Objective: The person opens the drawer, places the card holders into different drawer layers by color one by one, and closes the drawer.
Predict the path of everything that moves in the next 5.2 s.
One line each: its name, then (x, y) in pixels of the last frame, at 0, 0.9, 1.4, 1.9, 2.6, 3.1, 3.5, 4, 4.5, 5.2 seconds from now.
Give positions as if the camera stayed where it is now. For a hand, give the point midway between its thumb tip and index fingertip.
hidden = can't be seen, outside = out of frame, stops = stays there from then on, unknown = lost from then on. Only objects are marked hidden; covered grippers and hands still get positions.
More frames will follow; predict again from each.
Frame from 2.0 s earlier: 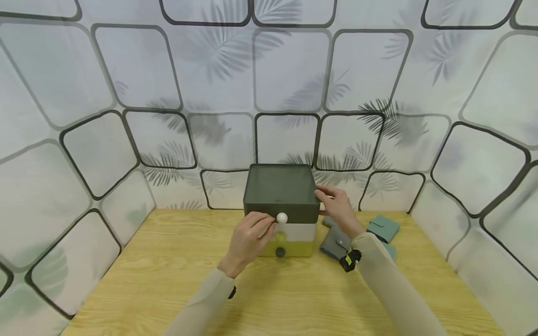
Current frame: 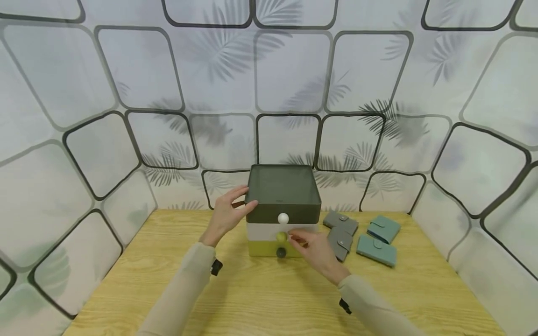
white drawer with yellow-green knob: (282, 232) (279, 232) (280, 235) (281, 239) (282, 244) (283, 247) stops
right hand: (288, 237) (280, 239) (279, 242) (280, 249) (281, 260) (280, 267) (281, 270) (280, 272) (280, 273) (304, 243)

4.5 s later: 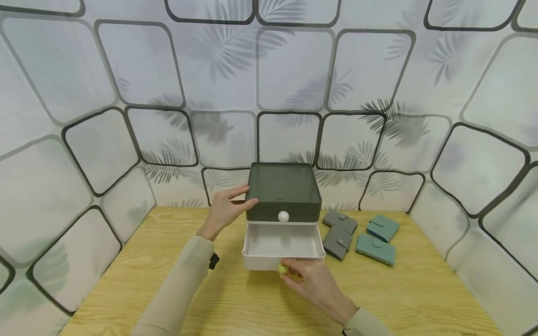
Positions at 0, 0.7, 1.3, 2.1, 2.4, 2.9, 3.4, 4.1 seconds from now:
right hand: (281, 271) (305, 242) (326, 225) (329, 239) (329, 238) (327, 242) (330, 248) (332, 252)

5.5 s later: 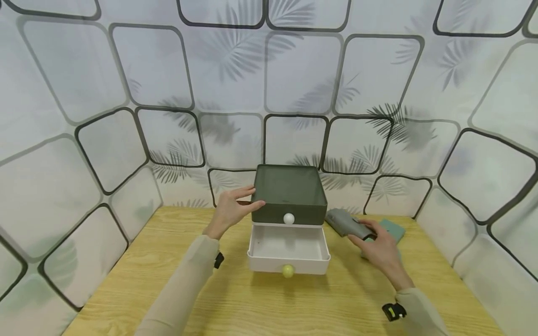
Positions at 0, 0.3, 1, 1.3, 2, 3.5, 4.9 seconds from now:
gray card holder: (351, 224) (354, 223) (350, 231) (339, 236) (308, 244) (280, 249) (280, 249)
right hand: (354, 227) (357, 227) (357, 234) (346, 239) (315, 246) (289, 240) (340, 220)

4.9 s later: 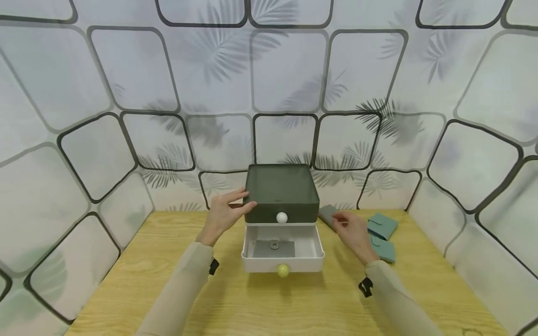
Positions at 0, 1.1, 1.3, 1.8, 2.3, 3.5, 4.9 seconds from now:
right hand: (333, 218) (337, 222) (337, 223) (336, 229) (335, 232) (330, 229) (342, 215)

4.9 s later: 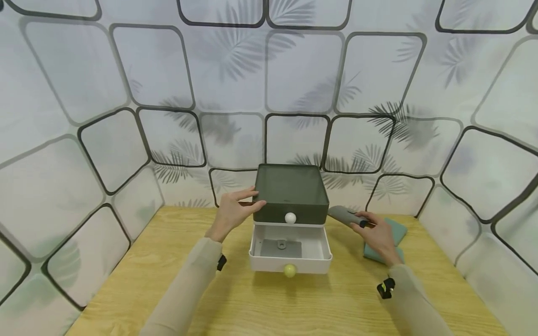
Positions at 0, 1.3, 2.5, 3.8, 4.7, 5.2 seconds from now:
gray card holder: (349, 217) (356, 223) (329, 240) (294, 240) stops
right hand: (352, 218) (367, 226) (341, 239) (302, 240) (311, 239) (302, 251)

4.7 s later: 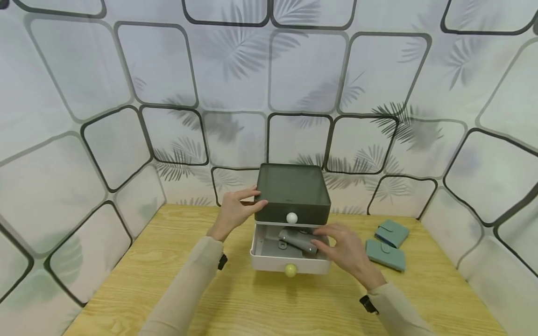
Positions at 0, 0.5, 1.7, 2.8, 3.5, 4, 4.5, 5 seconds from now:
white drawer with yellow-green knob: (291, 250) (291, 250) (292, 249) (291, 241) (291, 236) (290, 234) stops
right hand: (312, 239) (303, 251) (290, 274) (289, 253) (289, 245) (288, 240) stops

